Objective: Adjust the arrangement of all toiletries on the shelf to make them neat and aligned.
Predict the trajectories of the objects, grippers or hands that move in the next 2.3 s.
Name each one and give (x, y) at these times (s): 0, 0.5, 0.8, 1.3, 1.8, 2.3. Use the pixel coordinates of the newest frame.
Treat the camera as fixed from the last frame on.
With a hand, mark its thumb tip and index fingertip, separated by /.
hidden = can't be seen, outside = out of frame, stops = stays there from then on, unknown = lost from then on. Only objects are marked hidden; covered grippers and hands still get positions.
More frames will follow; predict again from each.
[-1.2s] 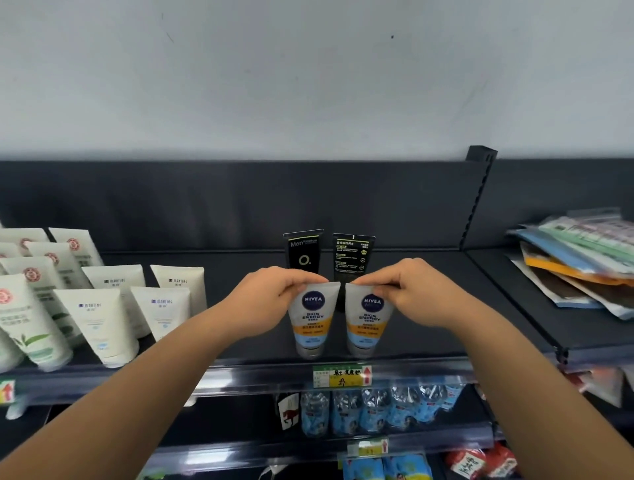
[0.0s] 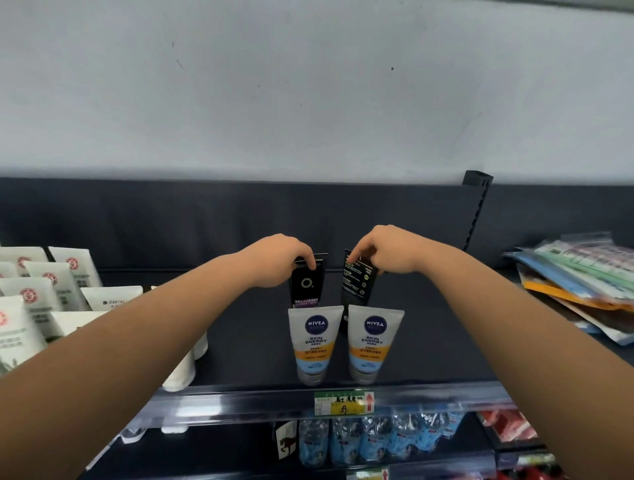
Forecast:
black face wash tube: (307, 284) (307, 285) (312, 291) (312, 299) stops
black face wash tube: (358, 283) (360, 286) (367, 292) (371, 299) stops
left hand: (290, 260)/(313, 265) (303, 261)/(312, 252) (307, 268)/(319, 268) (309, 280)/(324, 282) (311, 285)/(320, 277) (198, 267)/(204, 233)
right hand: (379, 254)/(348, 263) (356, 265)/(360, 265) (363, 270)/(356, 275) (364, 280)/(356, 285) (367, 289)/(360, 290) (357, 264)/(341, 253)

